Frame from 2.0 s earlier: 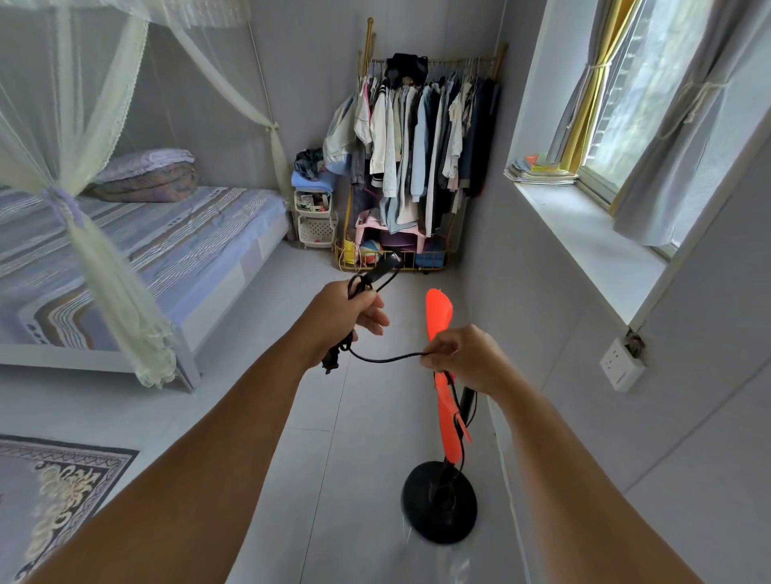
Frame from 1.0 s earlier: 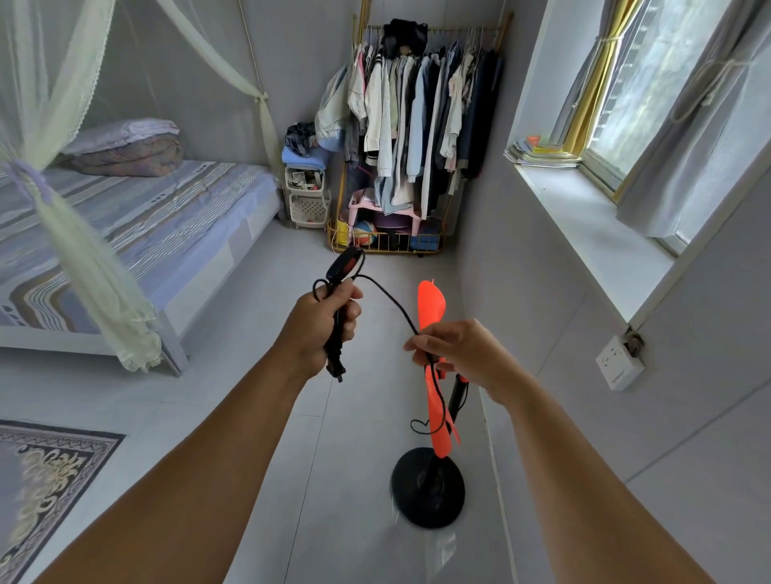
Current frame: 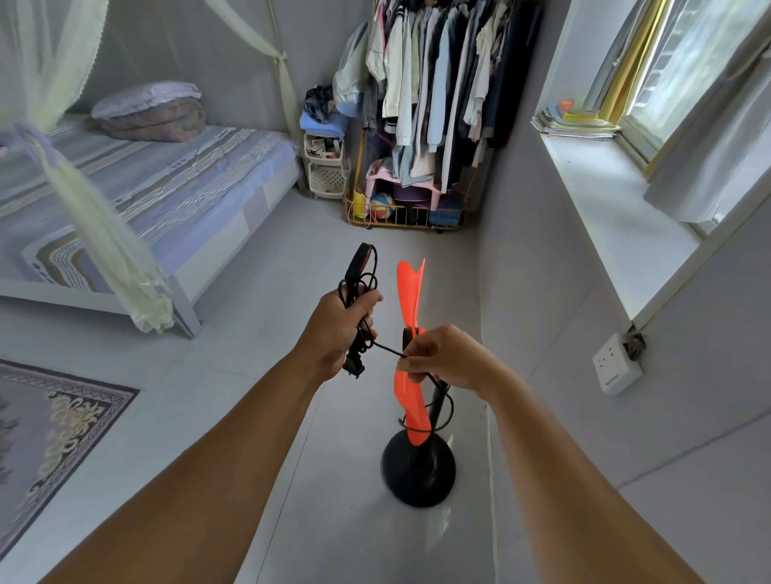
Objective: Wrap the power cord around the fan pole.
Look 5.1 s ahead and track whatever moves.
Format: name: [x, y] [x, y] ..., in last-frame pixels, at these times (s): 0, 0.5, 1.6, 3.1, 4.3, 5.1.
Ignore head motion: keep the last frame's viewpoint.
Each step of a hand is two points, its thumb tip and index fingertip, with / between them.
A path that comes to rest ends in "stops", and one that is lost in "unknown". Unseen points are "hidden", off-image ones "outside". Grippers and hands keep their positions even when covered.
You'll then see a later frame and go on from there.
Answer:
black power cord with switch: [359, 313] [395, 347] [370, 347] [372, 402] [452, 460] [458, 381]
left hand: [376, 291]/[380, 298] [409, 347]/[406, 357] [390, 339]/[390, 348] [385, 390]/[392, 390] [462, 456]/[471, 457] [470, 376]/[471, 378]
right hand: [401, 361]/[403, 367] [421, 369]/[449, 375] [421, 387]/[421, 386] [415, 451]/[416, 452] [500, 515]/[492, 511] [491, 413]/[493, 410]

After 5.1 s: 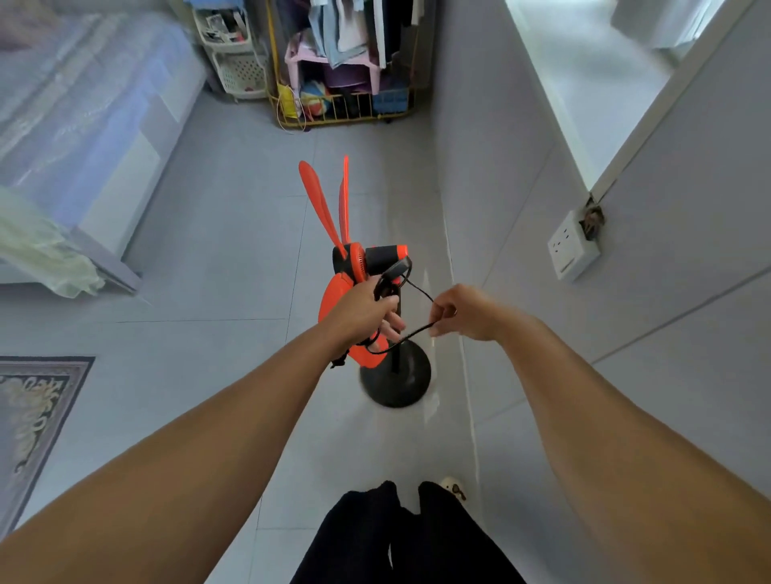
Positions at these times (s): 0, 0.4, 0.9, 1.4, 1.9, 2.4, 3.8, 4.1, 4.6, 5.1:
black power cord with switch: [385, 303] [398, 291] [392, 280] [344, 277] [381, 275] [390, 281] [391, 275] [390, 261] [397, 259] [391, 277]
left hand: [395, 297]/[398, 298] [407, 294]/[407, 305] [412, 286]/[410, 305] [353, 247]/[367, 259] [393, 248]/[401, 248] [401, 266]/[403, 262] [405, 276]/[410, 286] [403, 248]/[413, 250] [402, 236]/[409, 251] [397, 269]/[402, 280]
right hand: [428, 333]/[431, 327] [429, 291]/[436, 294] [419, 278]/[426, 284] [412, 297]/[410, 301] [421, 277]/[413, 282] [413, 303]/[419, 306] [423, 294]/[416, 293] [422, 276]/[420, 279] [418, 279]/[418, 285] [415, 287]/[417, 289]

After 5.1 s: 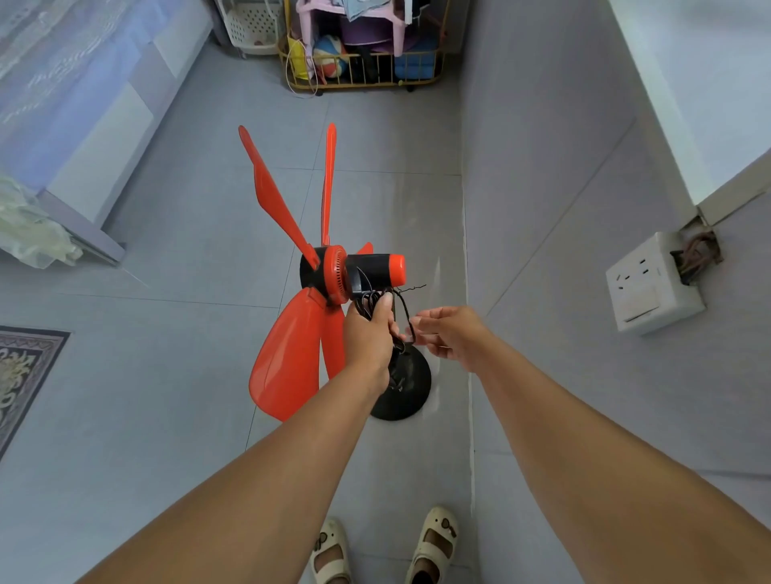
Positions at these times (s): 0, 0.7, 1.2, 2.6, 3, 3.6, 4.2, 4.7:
thin black twist tie: [412, 288] [412, 288] [404, 297] [402, 308] [400, 310] [400, 302] [402, 302] [436, 284]
left hand: [386, 296]/[391, 312] [400, 305]/[403, 307] [397, 305]/[394, 312] stops
right hand: [411, 320]/[413, 320] [415, 333]/[420, 328] [402, 290]/[406, 306] [406, 313]/[411, 316] [404, 321]/[402, 329] [401, 306]/[405, 307] [402, 300]/[405, 307] [450, 287]/[450, 294]

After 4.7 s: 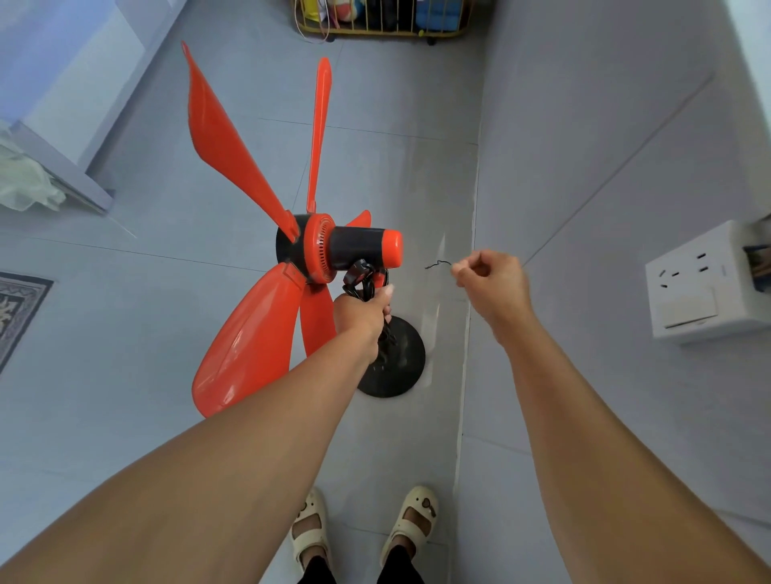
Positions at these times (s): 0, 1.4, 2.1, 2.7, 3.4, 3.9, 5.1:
black power cord with switch: [364, 284] [381, 297] [376, 297] [386, 301] [390, 299] [386, 299] [388, 309]
thin black twist tie: [441, 263] [358, 280] [390, 310] [398, 319] [393, 315] [393, 320] [387, 302]
left hand: [389, 286]/[386, 298] [394, 302]/[397, 296] [370, 308]/[378, 302] [378, 309]/[380, 297] [383, 308]/[347, 289] [381, 307]/[385, 301] [380, 301]/[384, 296]
right hand: [456, 267]/[456, 276] [376, 288]/[387, 281] [406, 306]/[401, 310] [416, 314]/[407, 319] [412, 303]/[394, 307] [403, 309]/[414, 310] [395, 296]/[398, 302]

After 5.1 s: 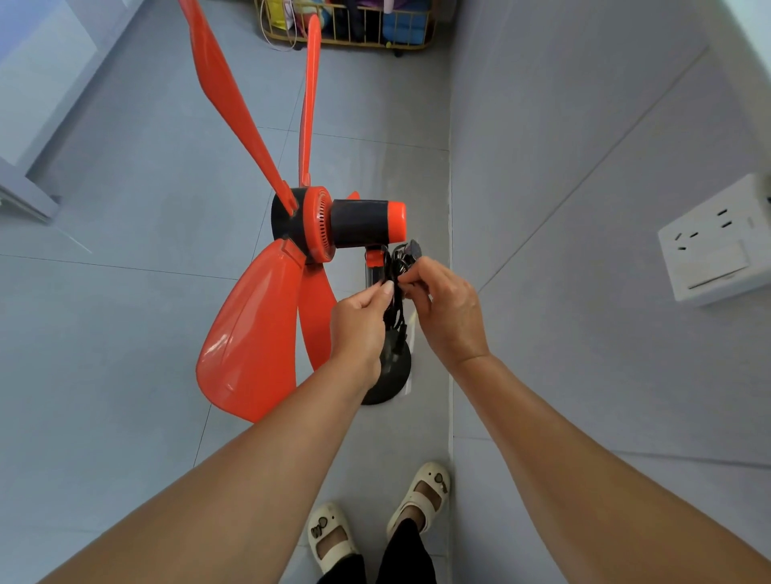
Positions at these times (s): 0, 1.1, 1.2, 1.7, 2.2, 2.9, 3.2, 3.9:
thin black twist tie: [398, 284] [417, 291] [413, 290] [413, 282] [406, 290] [404, 297] [404, 292] [396, 299]
left hand: [388, 284]/[389, 281] [415, 291]/[412, 286] [409, 293]/[406, 287] [404, 285]/[403, 287] [406, 287]/[397, 290] [398, 292]/[385, 289] [403, 285]/[391, 287] [371, 302]/[374, 284]
right hand: [405, 277]/[409, 284] [424, 291]/[422, 287] [416, 290]/[419, 282] [417, 283]/[415, 274] [410, 283]/[414, 288] [401, 300]/[414, 286] [410, 284]/[416, 287] [398, 300]/[399, 301]

